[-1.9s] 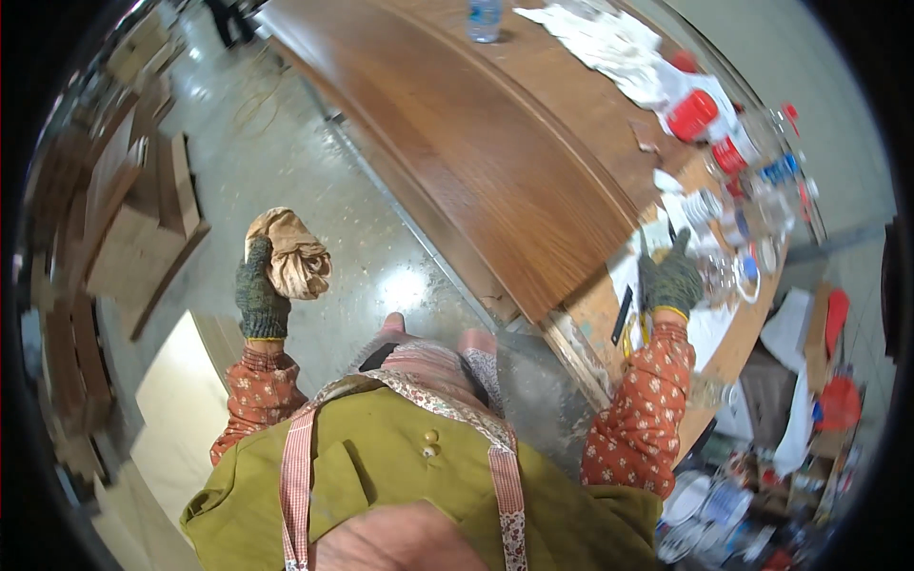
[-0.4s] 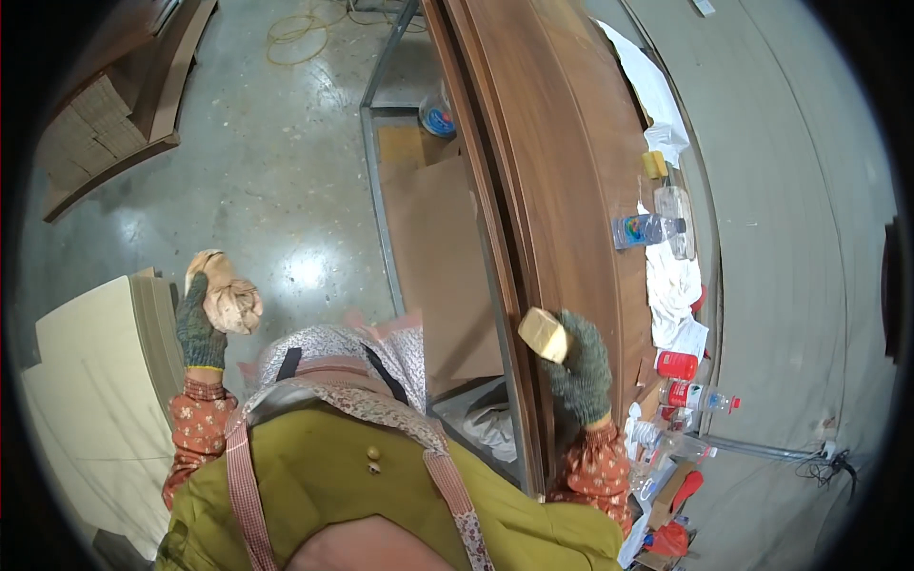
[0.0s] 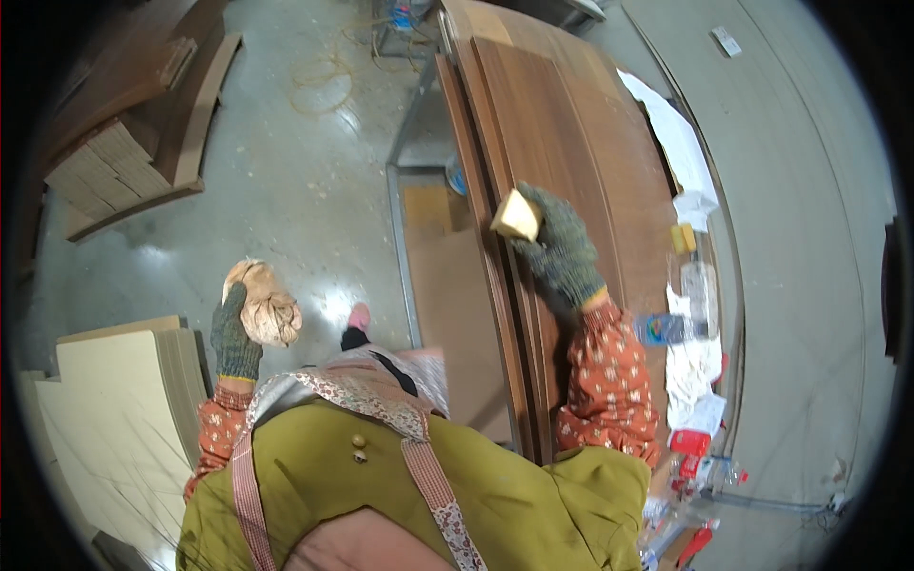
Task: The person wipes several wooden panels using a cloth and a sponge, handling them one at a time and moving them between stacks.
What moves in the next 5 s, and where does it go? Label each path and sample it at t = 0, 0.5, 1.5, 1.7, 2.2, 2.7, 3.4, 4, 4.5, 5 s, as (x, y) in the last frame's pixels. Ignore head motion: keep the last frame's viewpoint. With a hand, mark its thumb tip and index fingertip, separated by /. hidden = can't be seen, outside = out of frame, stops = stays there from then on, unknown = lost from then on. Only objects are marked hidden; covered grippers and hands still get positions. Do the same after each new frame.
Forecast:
beige cloth rag: (266, 305) (264, 189) (481, 72) (550, 62) (579, 129) (578, 126) (574, 118) (571, 110) (568, 106) (574, 116)
pale yellow sponge: (517, 216) (509, 44) (584, 225) (555, 221) (469, 54) (474, 59) (520, 141) (554, 229) (525, 155) (577, 342)
curved brown wooden panel: (560, 250) (560, 250) (560, 250) (560, 250) (567, 284) (558, 306) (553, 293) (559, 291) (562, 297) (562, 386)
left hand: (239, 284)/(251, 269) (252, 161)/(259, 156) (478, 67)/(497, 72) (539, 62)/(556, 70) (581, 147)/(594, 154) (577, 142)/(589, 151) (571, 118)/(580, 127) (567, 109)/(578, 118) (564, 104)/(575, 114) (572, 121)/(584, 126)
right hand: (515, 238)/(525, 190) (508, 49)/(520, 41) (582, 207)/(601, 247) (537, 198)/(580, 242) (455, 62)/(490, 63) (453, 58)/(491, 58) (506, 155)/(553, 156) (544, 227)/(583, 238) (514, 170)/(548, 171) (574, 337)/(584, 348)

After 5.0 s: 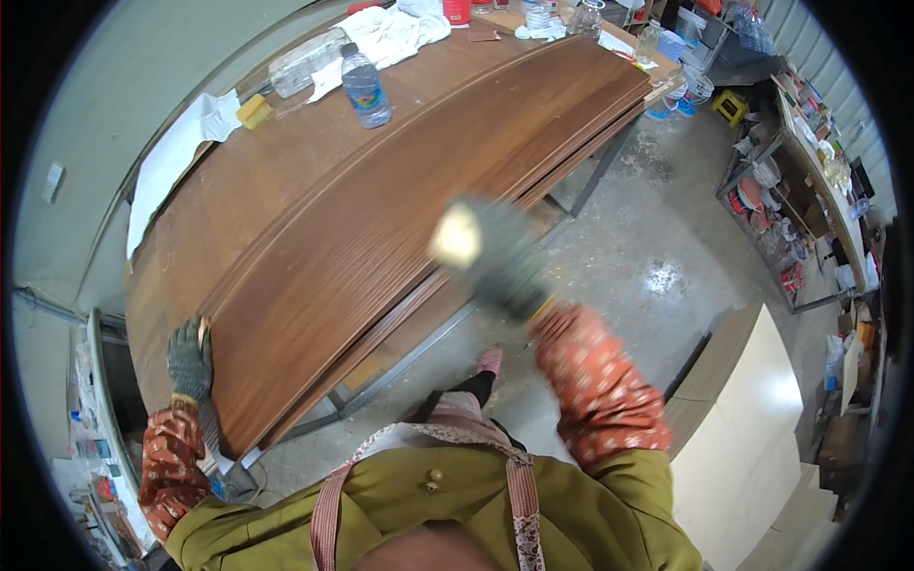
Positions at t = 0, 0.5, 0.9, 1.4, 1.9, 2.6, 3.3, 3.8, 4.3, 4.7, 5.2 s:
beige cloth rag: (203, 333) (374, 148) (408, 126) (411, 125) (409, 133) (578, 111) (562, 130) (549, 164) (589, 132) (636, 59) (559, 115)
pale yellow sponge: (456, 237) (619, 112) (608, 120) (618, 114) (665, 70) (551, 17) hidden hidden (608, 29) (608, 29) (597, 27)
curved brown wooden panel: (407, 211) (407, 211) (407, 211) (407, 211) (407, 211) (407, 211) (407, 211) (496, 173) (489, 178) (474, 186) (474, 186)
left hand: (207, 331)/(203, 314) (410, 138)/(404, 128) (451, 107)/(434, 103) (428, 115)/(409, 109) (415, 128)/(408, 118) (596, 107)/(588, 97) (565, 126)/(554, 120) (539, 137)/(521, 142) (586, 118)/(576, 107) (648, 66)/(626, 52) (557, 107)/(547, 93)
right hand: (453, 243)/(459, 225) (579, 141)/(592, 111) (590, 143)/(590, 113) (596, 136)/(585, 104) (649, 91)/(650, 66) (543, 29)/(529, 5) (576, 62)/(550, 50) (606, 72)/(584, 60) (614, 57)/(605, 54) (598, 49)/(585, 40) (591, 44)/(569, 25)

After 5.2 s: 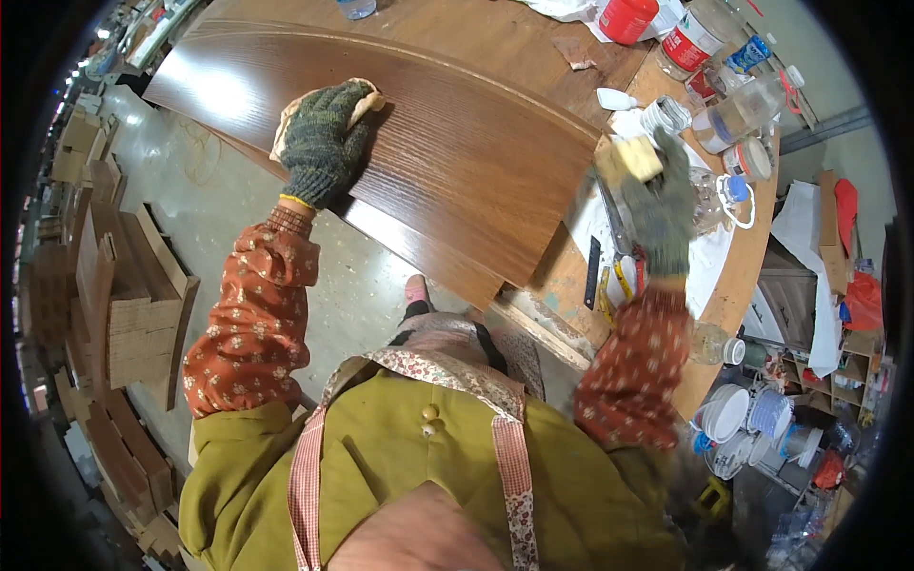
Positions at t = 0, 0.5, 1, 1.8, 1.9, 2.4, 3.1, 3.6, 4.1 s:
beige cloth rag: (323, 114) (323, 117) (324, 116) (353, 175) (293, 152) (247, 117) (249, 223) (330, 179) (297, 229)
pale yellow sponge: (634, 157) (555, 310) (585, 216) (622, 117) stops
curved brown wooden panel: (378, 128) (378, 128) (378, 128) (378, 128) (378, 128) (309, 98) (259, 96) (240, 112) (268, 129)
left hand: (369, 118)/(378, 96) (370, 111)/(377, 93) (382, 111)/(381, 102) (409, 197)/(411, 171) (334, 162)/(341, 140) (273, 109)/(266, 101) (275, 228)/(269, 209) (252, 237)/(251, 179) (282, 298)/(288, 288)
right hand: (618, 176)/(645, 137) (553, 332)/(566, 304) (583, 238)/(605, 201) (552, 176)/(572, 122) (546, 186)/(565, 122) (454, 181)/(481, 113) (335, 203)/(357, 132) (318, 141)/(337, 99) (308, 254)/(286, 186)

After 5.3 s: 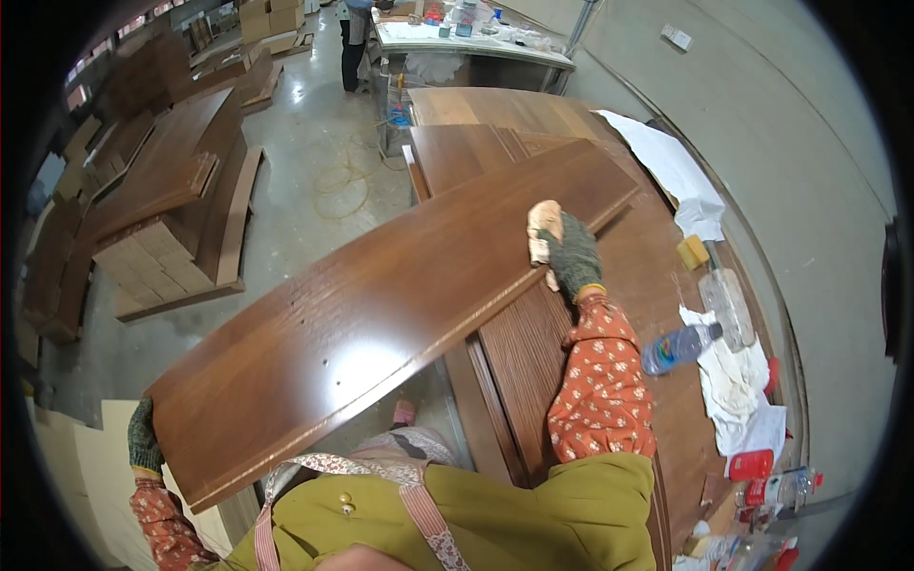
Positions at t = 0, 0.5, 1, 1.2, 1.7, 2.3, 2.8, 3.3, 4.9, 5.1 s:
beige cloth rag: (544, 236) (550, 224) (593, 221) (540, 160) (470, 108) (773, 234) (697, 337) (745, 475) (685, 507) (661, 369)
curved brown wooden panel: (393, 307) (447, 247) (442, 222) (436, 224) (472, 187) (485, 255) (502, 241) (494, 298) (510, 317) (535, 280)
small water bottle with blue label: (678, 348) (678, 348) (678, 348) (678, 348) (678, 348) (678, 348) (669, 348) (713, 469) (723, 463) (723, 463)
left hand: (143, 397)/(159, 392) (243, 293)/(253, 280) (269, 222)/(265, 230) (277, 170)/(262, 184) (211, 149)/(211, 137) (183, 156)/(184, 142) (213, 130)/(210, 116) (227, 149)/(243, 125) (340, 165)/(361, 142) (347, 167)/(364, 143)
right hand: (535, 231)/(548, 223) (549, 222)/(569, 208) (594, 214)/(609, 215) (533, 164)/(548, 147) (476, 128)/(502, 91) (765, 239)/(781, 236) (696, 329)/(722, 338) (753, 463)/(764, 482) (694, 516)/(712, 516) (632, 381)/(656, 360)

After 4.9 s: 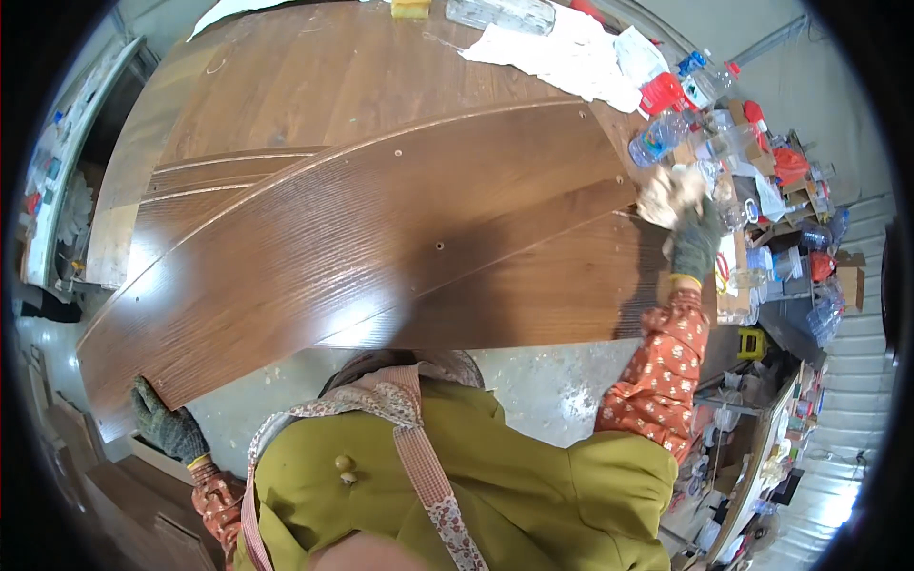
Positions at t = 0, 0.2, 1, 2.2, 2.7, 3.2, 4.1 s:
beige cloth rag: (668, 196) (533, 139) (486, 111) (89, 380) (95, 307) (120, 237) (86, 294)
curved brown wooden panel: (364, 243) (350, 244) (230, 308) (166, 307) (152, 348) (152, 339) (152, 348)
left hand: (161, 402)/(138, 375) (164, 396)/(140, 374) (156, 426)/(150, 417) (199, 392)/(183, 375) (204, 407)/(185, 389) (120, 402)/(117, 385) (123, 407)/(119, 389)
right hand: (684, 199)/(696, 183) (521, 176)/(519, 138) (482, 126)/(470, 100) (105, 391)/(99, 388) (97, 315)/(99, 303) (127, 225)/(127, 207) (92, 283)/(84, 287)

